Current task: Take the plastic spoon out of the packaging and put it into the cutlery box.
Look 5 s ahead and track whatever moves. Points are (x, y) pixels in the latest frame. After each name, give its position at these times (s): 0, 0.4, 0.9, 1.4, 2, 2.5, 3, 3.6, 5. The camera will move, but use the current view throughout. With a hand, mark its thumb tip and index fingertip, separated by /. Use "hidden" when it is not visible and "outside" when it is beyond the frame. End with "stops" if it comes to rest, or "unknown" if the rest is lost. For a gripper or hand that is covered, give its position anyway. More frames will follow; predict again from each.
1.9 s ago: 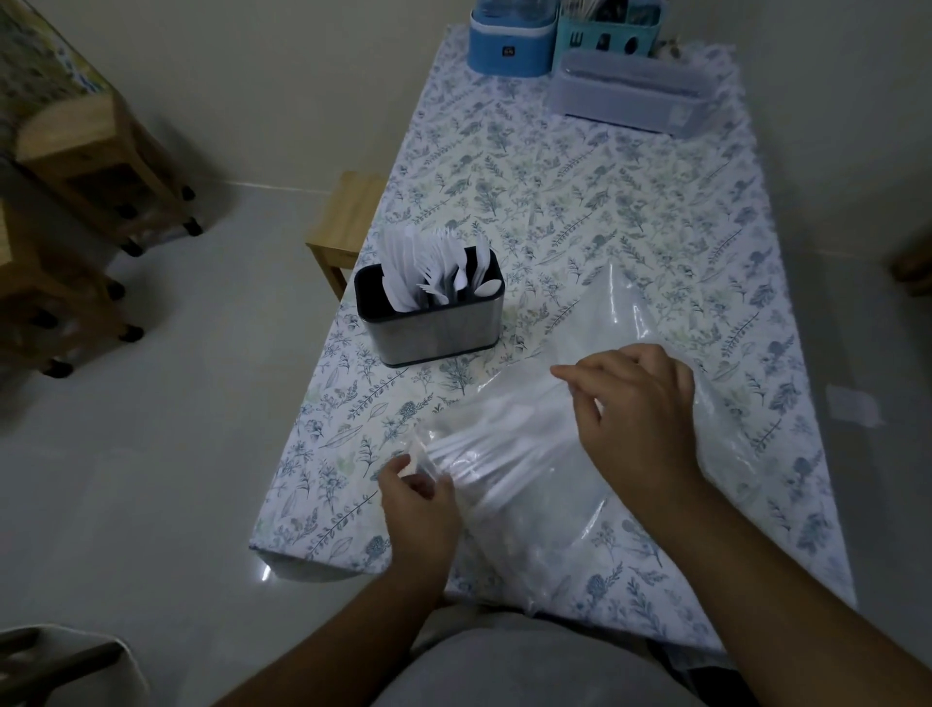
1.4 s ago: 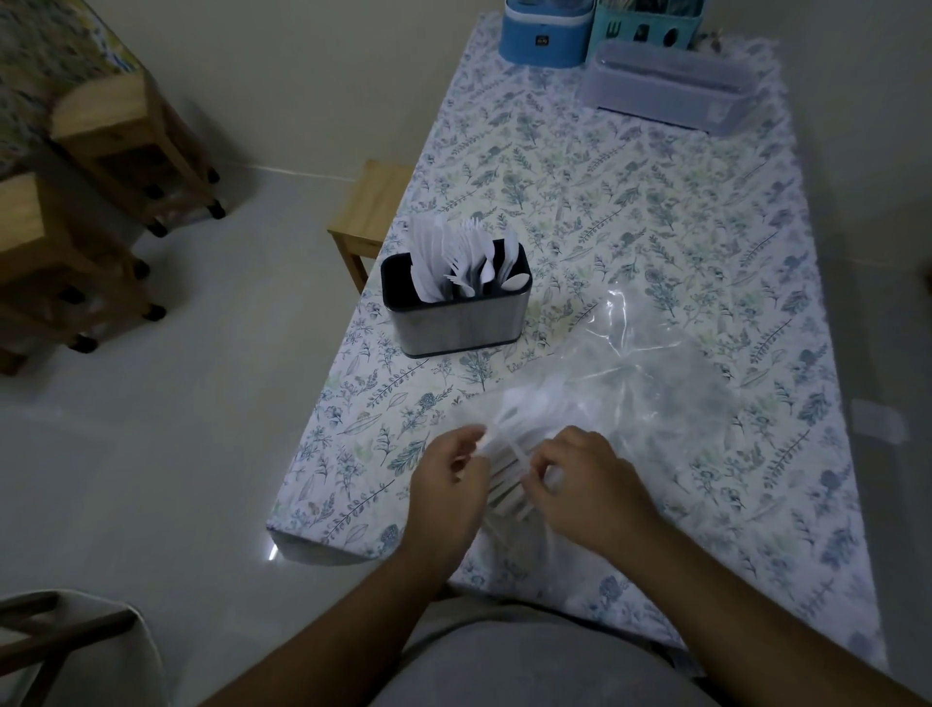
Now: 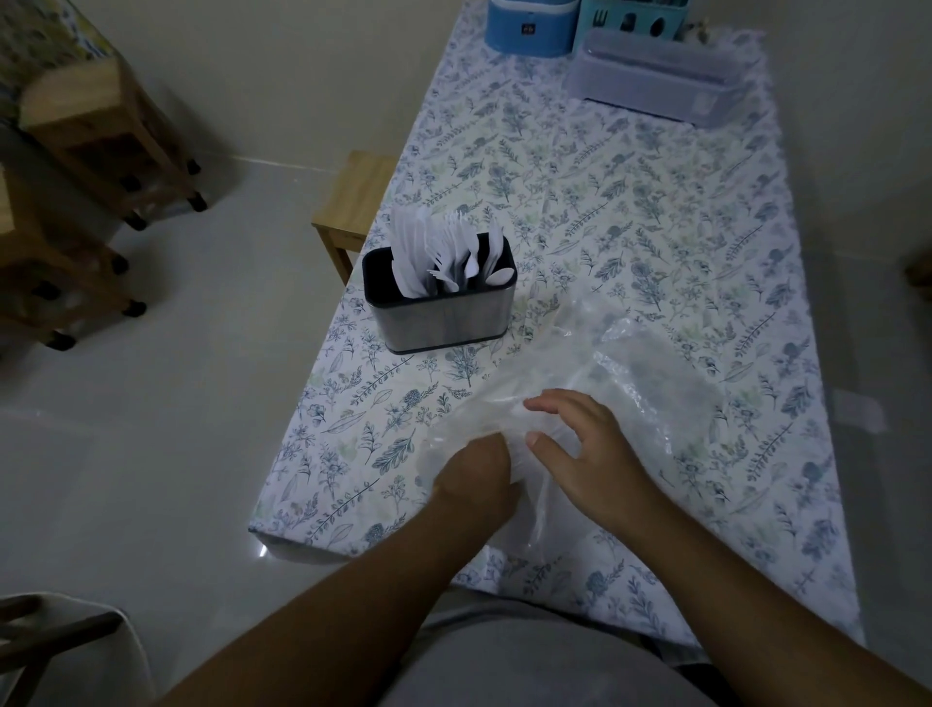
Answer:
clear plastic packaging bag: (582, 401) (577, 403) (606, 403) (646, 397) stops
bunch of white plastic knives: (510, 430) (476, 450) (479, 440) (555, 439) (555, 449) (576, 440) (591, 443) (586, 432) (647, 483)
bunch of white plastic forks: hidden hidden (457, 460) (562, 438) (609, 481) (681, 473) stops
bunch of white plastic spoons: hidden hidden (446, 436) (537, 422) (532, 422) (561, 423) (542, 431) stops
left hand: (513, 464)/(500, 436) (460, 493)/(448, 465) (450, 501)/(442, 468) (560, 492)/(514, 437) (513, 458)/(501, 432) (543, 466)/(533, 448) (568, 469)/(543, 430) (556, 448)/(548, 427) (540, 450)/(534, 446)
right hand: (522, 438)/(517, 404) (511, 425)/(517, 386) (522, 470)/(536, 401) (590, 476)/(582, 457) (579, 476)/(623, 428) (566, 483)/(561, 473) (604, 497)/(601, 486) (613, 485)/(603, 478) (603, 464)/(604, 464)

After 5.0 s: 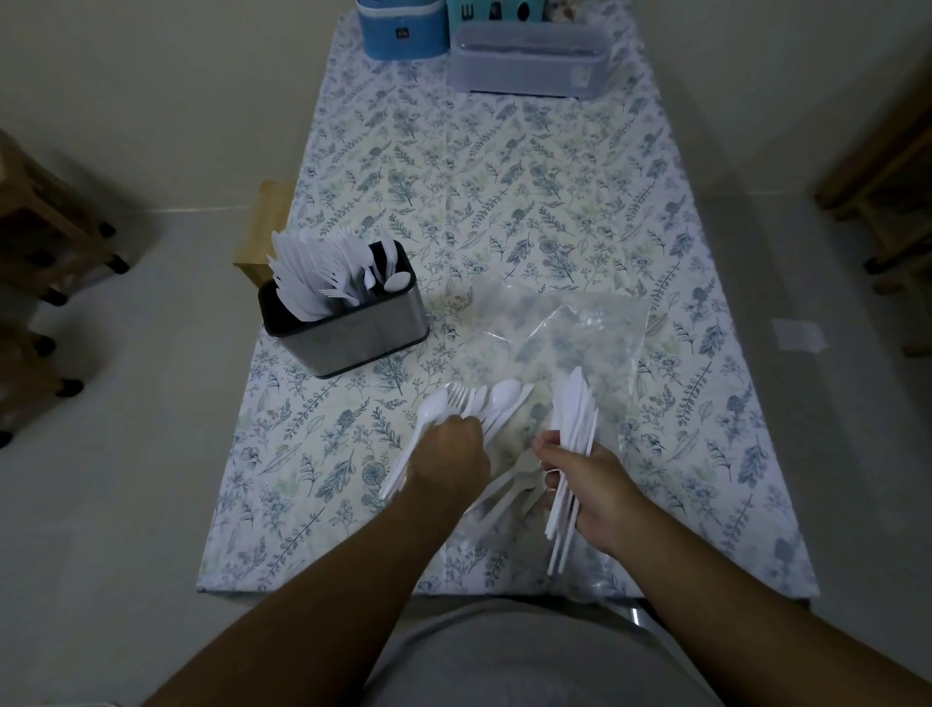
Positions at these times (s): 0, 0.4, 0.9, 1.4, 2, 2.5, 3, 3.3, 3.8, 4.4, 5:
bunch of white plastic knives: (571, 452) (564, 452) (556, 442) (554, 396) (630, 419) (576, 433) (573, 392) (512, 369) (447, 376) (387, 398) (193, 230)
left hand: (477, 442)/(472, 440) (483, 463)/(469, 461) (521, 463)/(511, 474) (464, 422)/(506, 426) (514, 495)/(499, 467) (518, 477)/(513, 451) (488, 442)/(468, 415) (441, 407)/(485, 403) (445, 399)/(457, 398) (376, 409)/(378, 385) (184, 254)/(174, 223)
right hand: (535, 442)/(538, 442) (534, 454)/(530, 437) (528, 425)/(518, 433) (518, 388)/(515, 392) (586, 432)/(592, 428) (567, 463)/(571, 452) (541, 378)/(535, 402) (467, 361)/(460, 382) (457, 376)/(440, 394) (387, 389)/(375, 397) (188, 240)/(176, 228)

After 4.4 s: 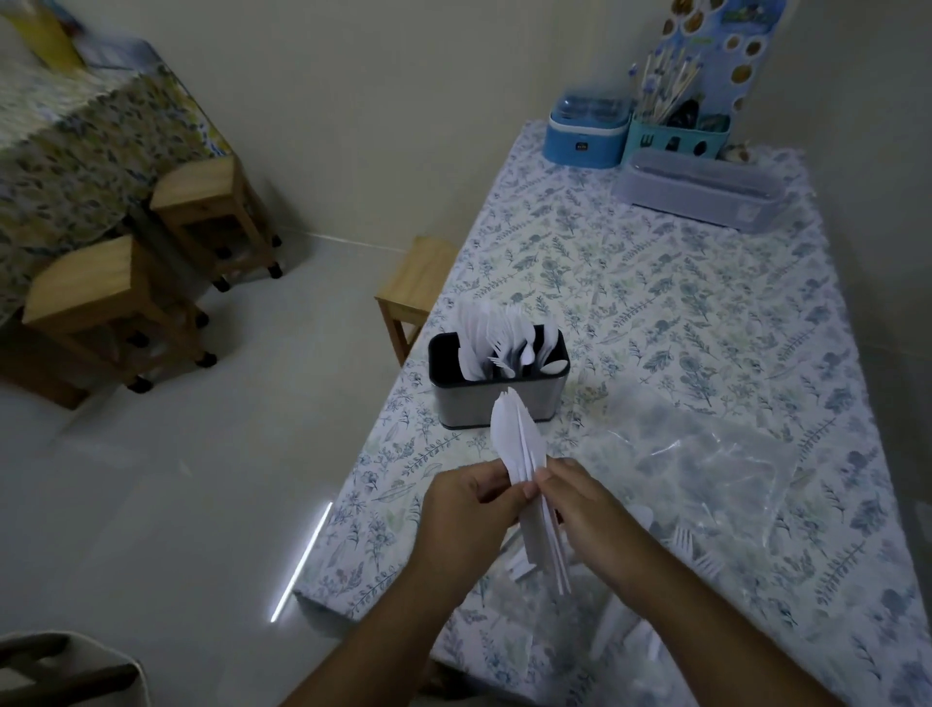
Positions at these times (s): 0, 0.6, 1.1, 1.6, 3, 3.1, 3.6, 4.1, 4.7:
bunch of white plastic knives: (527, 474) (424, 290) (446, 313) (451, 348) (445, 353) stops
bunch of white plastic forks: (684, 561) (684, 561) (684, 561) (684, 561) (584, 530) (601, 531) (612, 555) (604, 555) (629, 556)
bunch of white plastic spoons: (517, 554) (517, 554) (517, 554) (517, 554) (585, 513) (581, 509) (549, 514) stops
left hand: (523, 484)/(529, 461) (416, 309)/(417, 283) (438, 328)/(439, 308) (441, 350)/(439, 322) (596, 554)/(594, 546) (584, 542)/(583, 537) (570, 534)/(554, 517) (561, 521)/(551, 512) (641, 568)/(654, 563)
right hand: (536, 467)/(518, 469) (422, 298)/(411, 285) (441, 321)/(439, 309) (442, 340)/(457, 309) (595, 530)/(595, 551) (609, 530)/(603, 555) (630, 549)/(614, 551) (624, 554)/(608, 563) (657, 575)/(640, 569)

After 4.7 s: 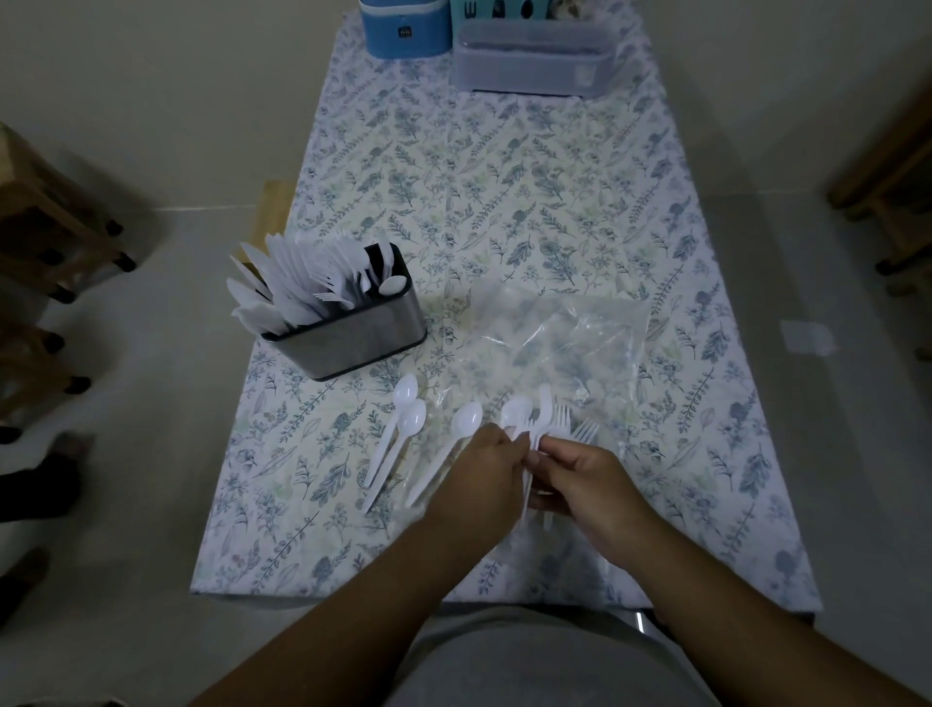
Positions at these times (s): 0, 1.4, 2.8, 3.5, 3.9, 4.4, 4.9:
bunch of white plastic forks: (536, 445) (557, 462) (599, 477) (590, 474) (569, 450) (381, 332) (330, 234)
left hand: (516, 456)/(530, 447) (535, 475)/(548, 469) (560, 486)/(560, 464) (561, 428)/(555, 426) (558, 429)/(555, 418) (371, 340)/(365, 319) (319, 254)/(306, 234)
right hand: (530, 458)/(514, 458) (545, 471)/(539, 461) (591, 481)/(588, 468) (583, 481)/(579, 466) (555, 456)/(551, 464) (385, 344)/(373, 336) (326, 250)/(322, 246)

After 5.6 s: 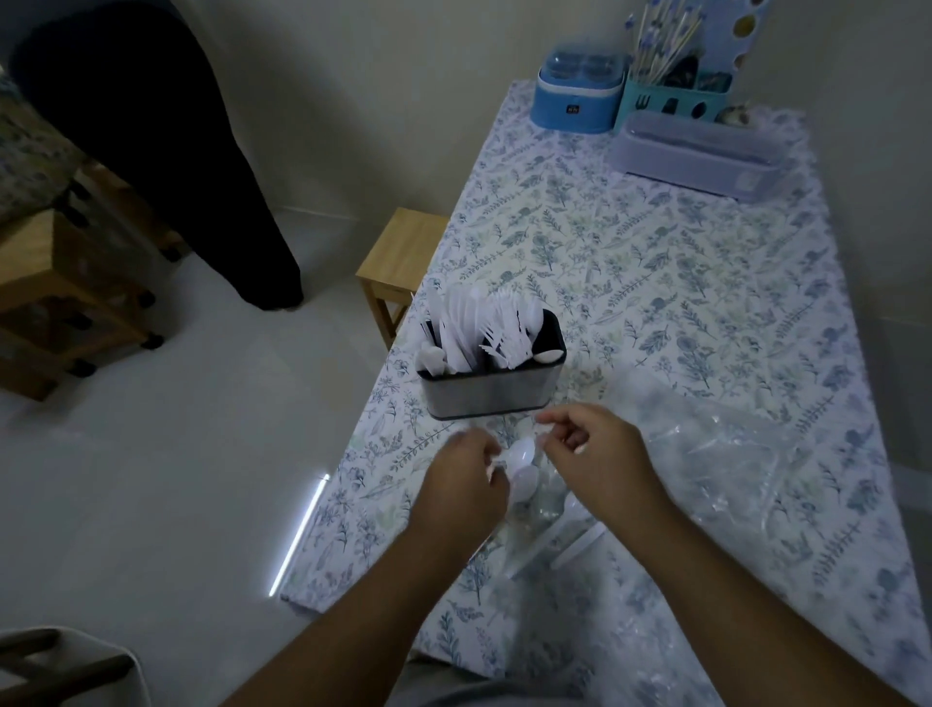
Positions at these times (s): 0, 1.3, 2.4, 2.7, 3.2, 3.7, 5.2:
bunch of white plastic spoons: (536, 503) (543, 501) (627, 513) (650, 515) (665, 548) (662, 548) (541, 312)
left hand: (501, 466)/(500, 451) (514, 499)/(506, 497) (599, 531)/(598, 529) (653, 546)/(654, 569) (649, 543)/(643, 541) (592, 534)/(592, 518) (564, 314)/(549, 279)
right hand: (549, 434)/(539, 422) (573, 523)/(559, 516) (659, 543)/(643, 536) (666, 545)/(639, 535) (691, 560)/(670, 545) (683, 568)/(670, 539) (594, 364)/(594, 333)

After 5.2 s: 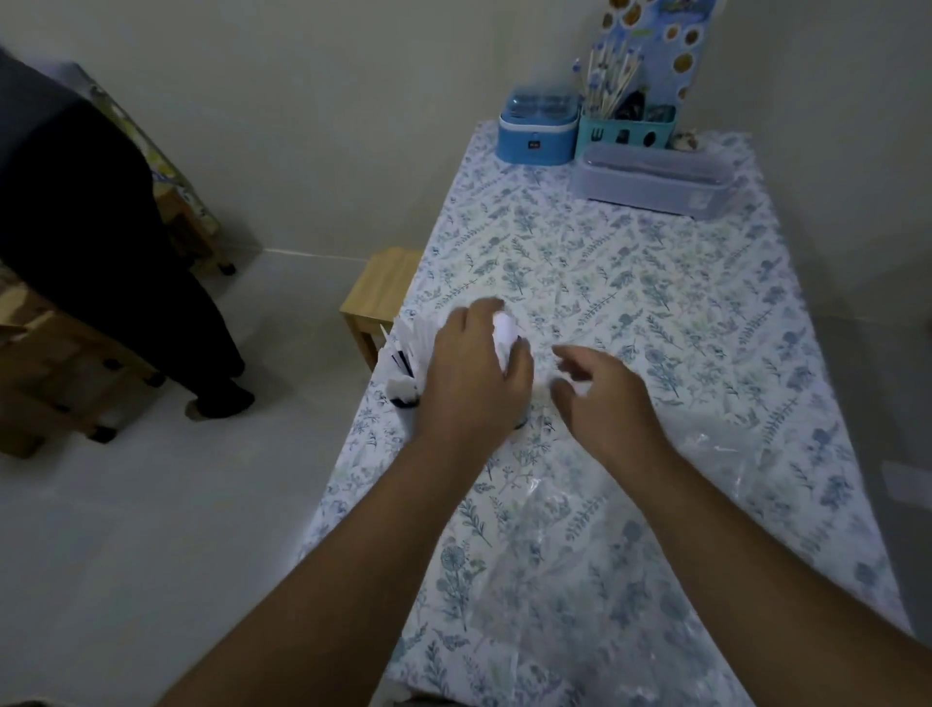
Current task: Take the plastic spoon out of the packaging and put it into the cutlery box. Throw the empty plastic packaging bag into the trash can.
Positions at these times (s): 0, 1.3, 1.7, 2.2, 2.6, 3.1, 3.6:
clear plastic packaging bag: (612, 532) (636, 588) (640, 592) (630, 656) (629, 622) (834, 640) outside
left hand: (517, 336)/(502, 305) (568, 500)/(549, 483) (542, 480)/(557, 510) (560, 552)/(560, 530) (565, 513)/(562, 503) (921, 668)/(907, 648) outside
right hand: (555, 381)/(554, 351) (731, 547)/(745, 525) (790, 536)/(731, 547) (718, 608)/(726, 588) (715, 623)/(714, 580) outside outside

